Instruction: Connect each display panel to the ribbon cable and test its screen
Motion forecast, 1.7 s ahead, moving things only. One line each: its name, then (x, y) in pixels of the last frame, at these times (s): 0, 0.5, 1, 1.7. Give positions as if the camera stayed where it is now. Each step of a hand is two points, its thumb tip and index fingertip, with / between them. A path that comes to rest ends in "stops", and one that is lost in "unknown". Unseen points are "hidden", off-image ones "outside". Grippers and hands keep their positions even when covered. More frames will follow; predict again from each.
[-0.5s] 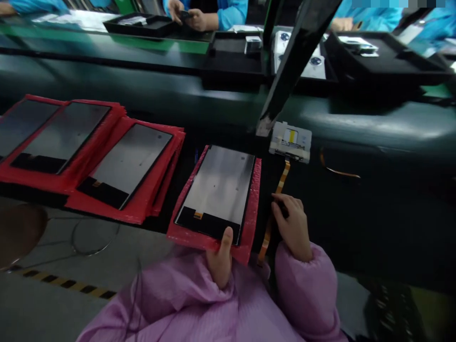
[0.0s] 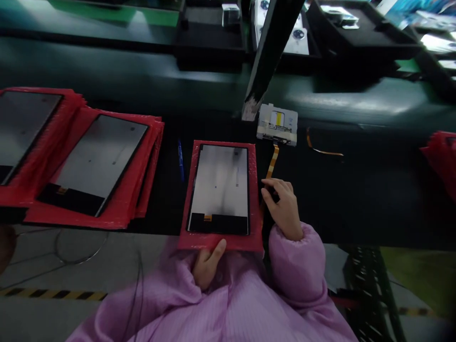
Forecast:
blue pen: (181, 161) (181, 161) (174, 157) (242, 213)
right hand: (264, 189)/(261, 182) (264, 188)/(260, 182) (269, 186)/(265, 180) (222, 213)/(203, 200)

